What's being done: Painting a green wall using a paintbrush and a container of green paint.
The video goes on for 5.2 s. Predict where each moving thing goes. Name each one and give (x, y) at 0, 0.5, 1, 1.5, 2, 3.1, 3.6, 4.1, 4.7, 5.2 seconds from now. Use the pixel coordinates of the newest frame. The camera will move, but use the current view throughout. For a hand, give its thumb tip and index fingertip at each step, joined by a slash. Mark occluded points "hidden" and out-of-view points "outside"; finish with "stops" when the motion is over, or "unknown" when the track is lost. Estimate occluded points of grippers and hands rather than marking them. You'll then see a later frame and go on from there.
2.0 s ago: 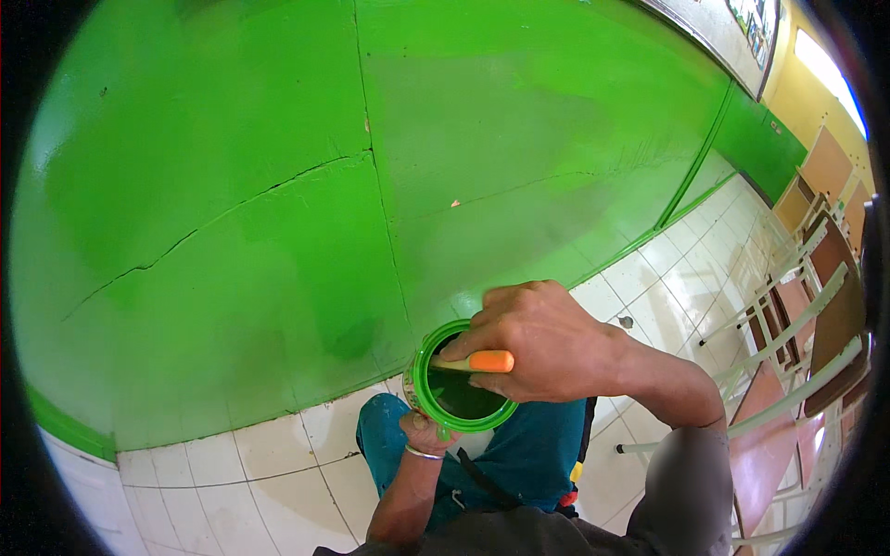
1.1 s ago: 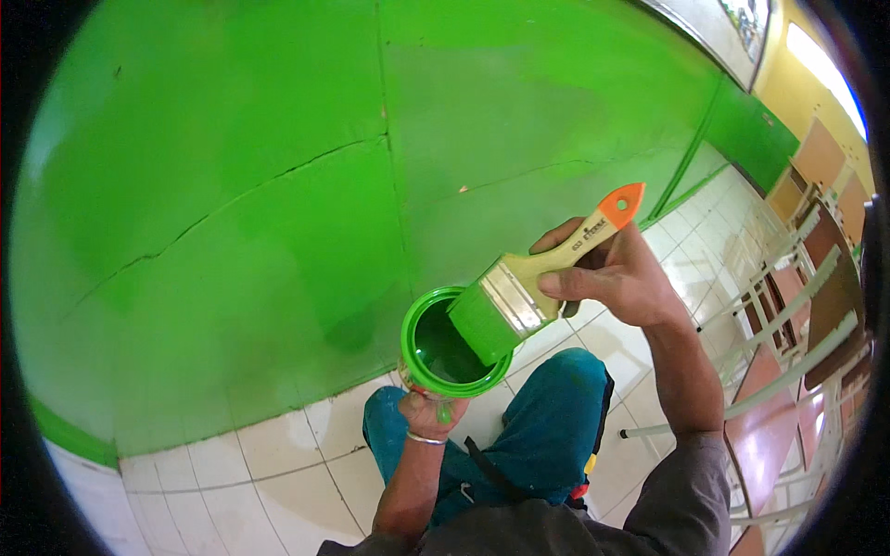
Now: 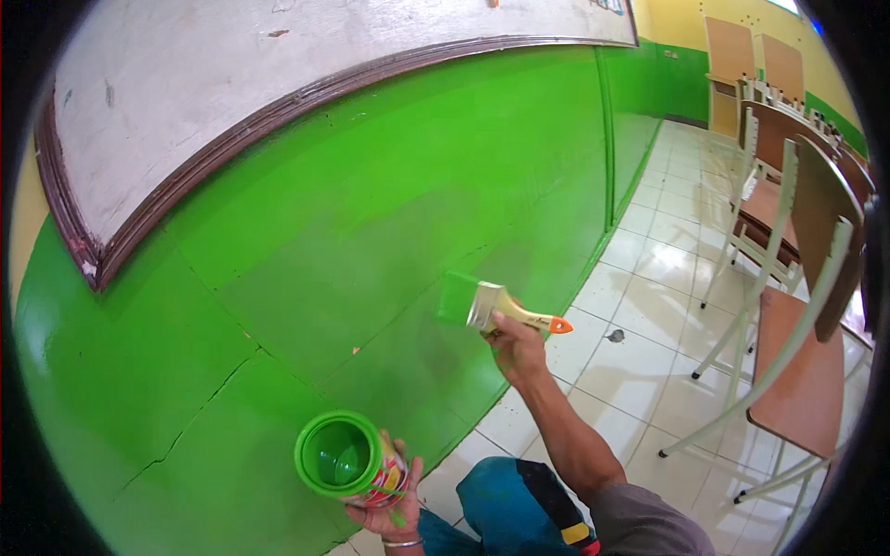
open can of green paint: (349, 460) (326, 481) (315, 487) (320, 484) (321, 501) (293, 542) (299, 536) (297, 538) (297, 535) (298, 529)
paintbrush with orange-tipped handle: (496, 309) (518, 275) (513, 261) (513, 270) (514, 256) (387, 391) (429, 353) (390, 362) (441, 299) (366, 359)
left hand: (344, 506)/(356, 444) (327, 523)/(330, 461) (321, 532)/(320, 467) (388, 489)/(336, 456) (319, 545)/(326, 477) outside/(299, 520) outside/(306, 512) outside/(302, 515) outside/(305, 512) outside/(305, 508)
right hand: (497, 315)/(495, 295) (502, 278)/(515, 266) (502, 266)/(509, 253) (507, 274)/(511, 263) (488, 263)/(499, 248) (385, 386)/(383, 375) (417, 355)/(426, 337) (376, 373)/(386, 351) (430, 306)/(443, 289) (361, 358)/(360, 341)

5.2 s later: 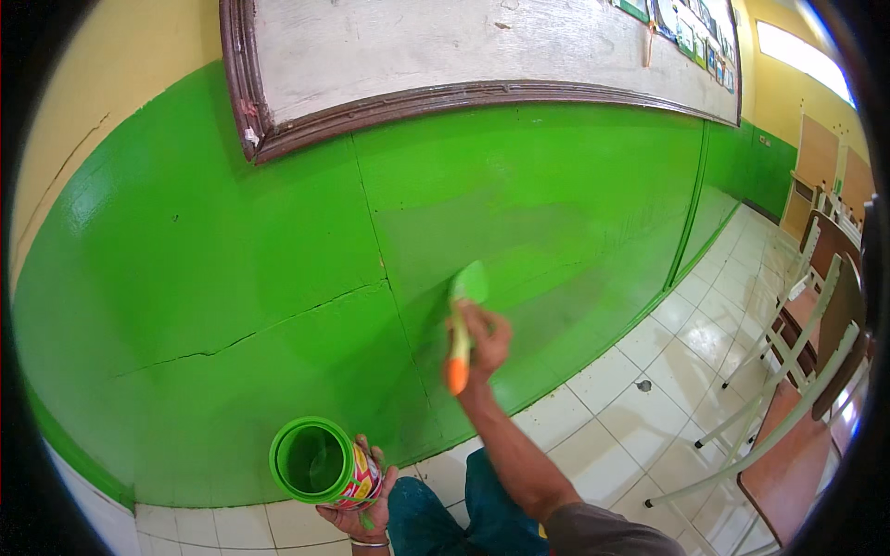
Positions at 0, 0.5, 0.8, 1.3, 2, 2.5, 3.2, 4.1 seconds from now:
open can of green paint: (324, 463) (328, 463) (336, 458) (430, 440) (461, 447) (464, 445) (460, 433) (385, 436)
paintbrush with orange-tipped handle: (462, 322) (488, 286) (588, 255) (532, 373) (475, 433) (471, 440) (525, 363) (494, 323)
left hand: (314, 505)/(337, 444) (319, 504)/(342, 443) (325, 500)/(350, 439) (401, 483)/(412, 436) (434, 483)/(427, 414) (434, 485)/(434, 417) (428, 480)/(436, 432) (386, 489)/(390, 430)
right hand: (455, 321)/(465, 305) (477, 289)/(489, 278) (580, 254)/(592, 250) (545, 384)/(546, 340) (489, 439)/(470, 426) (489, 439)/(483, 429) (528, 371)/(524, 344) (490, 329)/(498, 308)

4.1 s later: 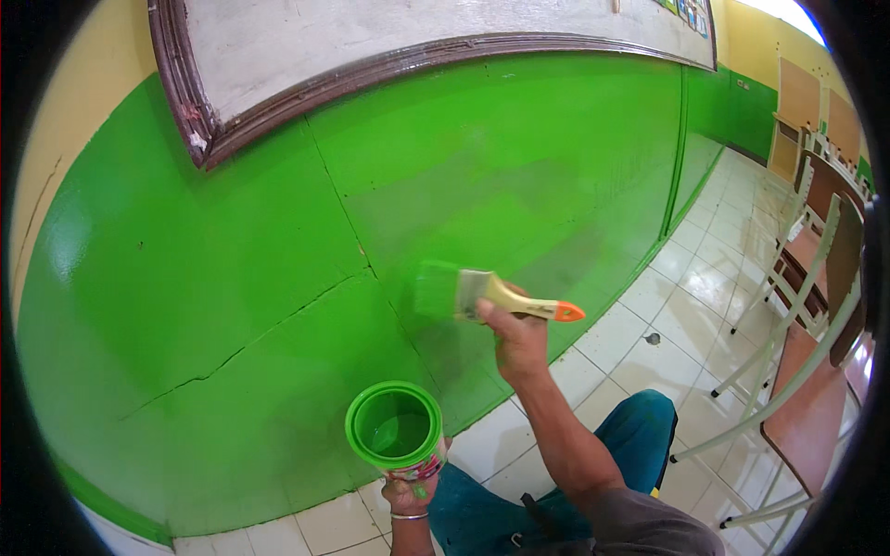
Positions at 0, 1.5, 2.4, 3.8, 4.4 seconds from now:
open can of green paint: (396, 431) (353, 442) (351, 448) (350, 444) (359, 437)
paintbrush with orange-tipped handle: (491, 296) (382, 297) (432, 192) (405, 239) (591, 177)
left hand: (406, 485)/(400, 423) (370, 494)/(365, 432) (362, 500)/(359, 435) (364, 478)/(355, 449) (380, 478)/(372, 446)
right hand: (488, 304)/(493, 280) (363, 305)/(363, 279) (407, 198)/(425, 171) (404, 239)/(400, 213) (577, 172)/(590, 161)

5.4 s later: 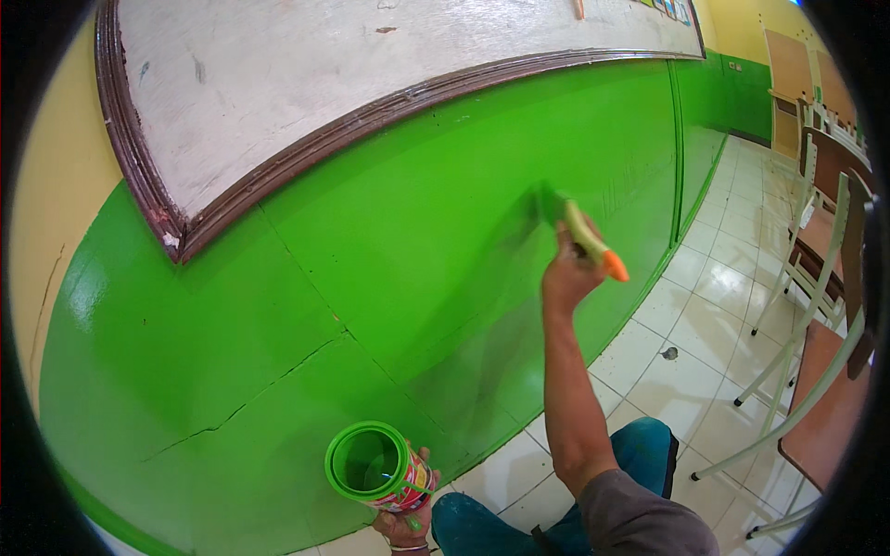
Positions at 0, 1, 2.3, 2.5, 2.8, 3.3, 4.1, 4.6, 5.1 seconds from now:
open can of green paint: (377, 467) (371, 468) (408, 449) (410, 448) (413, 447) (416, 445) (406, 465) (415, 465) (472, 466)
paintbrush with orange-tipped handle: (580, 231) (591, 204) (633, 222) (557, 255) (532, 299) (607, 237) (610, 225) (487, 313) (492, 459)
left hand: (384, 514)/(383, 454) (387, 515)/(382, 463) (423, 500)/(425, 435) (423, 497)/(419, 433) (421, 494)/(420, 430) (423, 495)/(425, 425) (408, 510)/(411, 451) (417, 510)/(418, 453) (464, 518)/(463, 461)
right hand: (568, 224)/(578, 216) (580, 201)/(585, 199) (620, 219)/(629, 219) (554, 253)/(564, 253) (511, 304)/(526, 295) (595, 235)/(603, 237) (592, 222)/(601, 225) (473, 331)/(493, 312) (486, 482)/(485, 454)

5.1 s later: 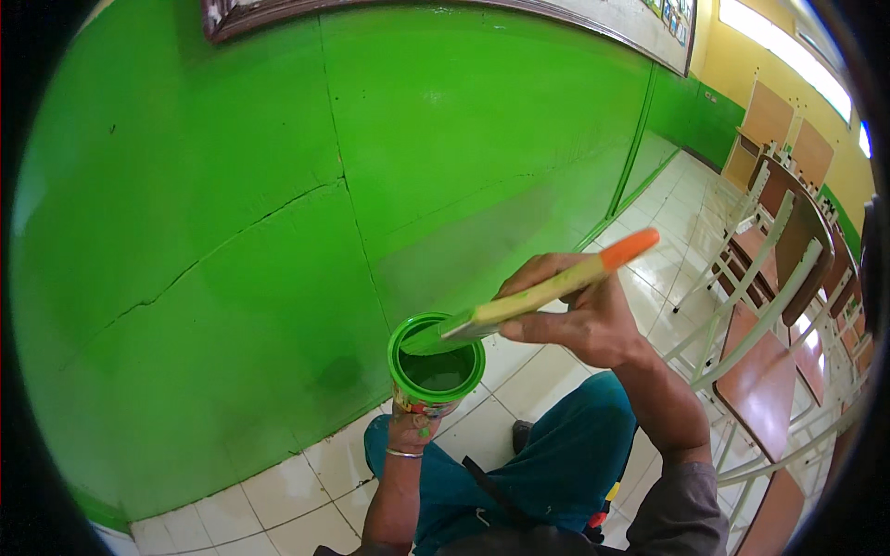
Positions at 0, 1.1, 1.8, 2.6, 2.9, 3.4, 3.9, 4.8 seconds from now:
open can of green paint: (435, 363) (445, 393) (440, 377) (415, 348) (359, 381) (313, 424) (309, 431) (301, 428)
paintbrush with orange-tipped handle: (515, 304) (441, 386) (491, 311) (536, 317) (483, 338) (459, 337) (491, 312) (406, 370)
left hand: (429, 421)/(422, 360) (423, 416)/(414, 371) (398, 390)/(418, 371) (402, 362)/(418, 331) (381, 415)/(354, 356) (346, 466)/(309, 398) (330, 468)/(304, 403) (326, 470)/(299, 403)
right hand: (506, 334)/(508, 298) (467, 388)/(455, 368) (500, 317)/(492, 292) (549, 325)/(537, 317) (483, 347)/(480, 329) (447, 342)/(450, 331) (480, 318)/(484, 310) (406, 367)/(407, 356)

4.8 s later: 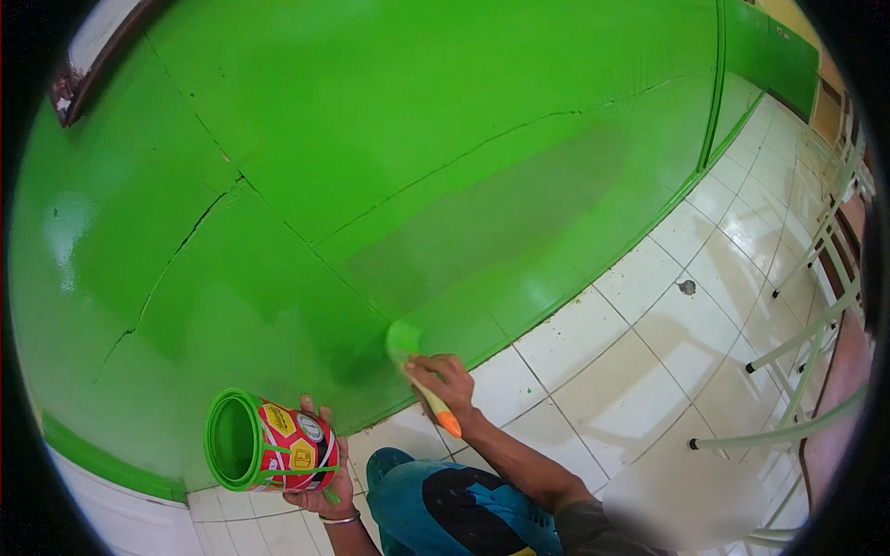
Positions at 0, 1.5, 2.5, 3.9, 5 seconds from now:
open can of green paint: (270, 443) (272, 443) (269, 447) (271, 448) (483, 367)
paintbrush with orange-tipped handle: (420, 377) (449, 323) (405, 312) (535, 231) (561, 331)
left hand: (283, 493)/(280, 413) (288, 498)/(283, 414) (285, 496)/(282, 415) (289, 501)/(280, 415) (437, 372)/(469, 350)
right hand: (423, 371)/(421, 360) (443, 323)/(452, 300) (420, 313)/(402, 314) (523, 234)/(537, 218) (560, 356)/(560, 305)

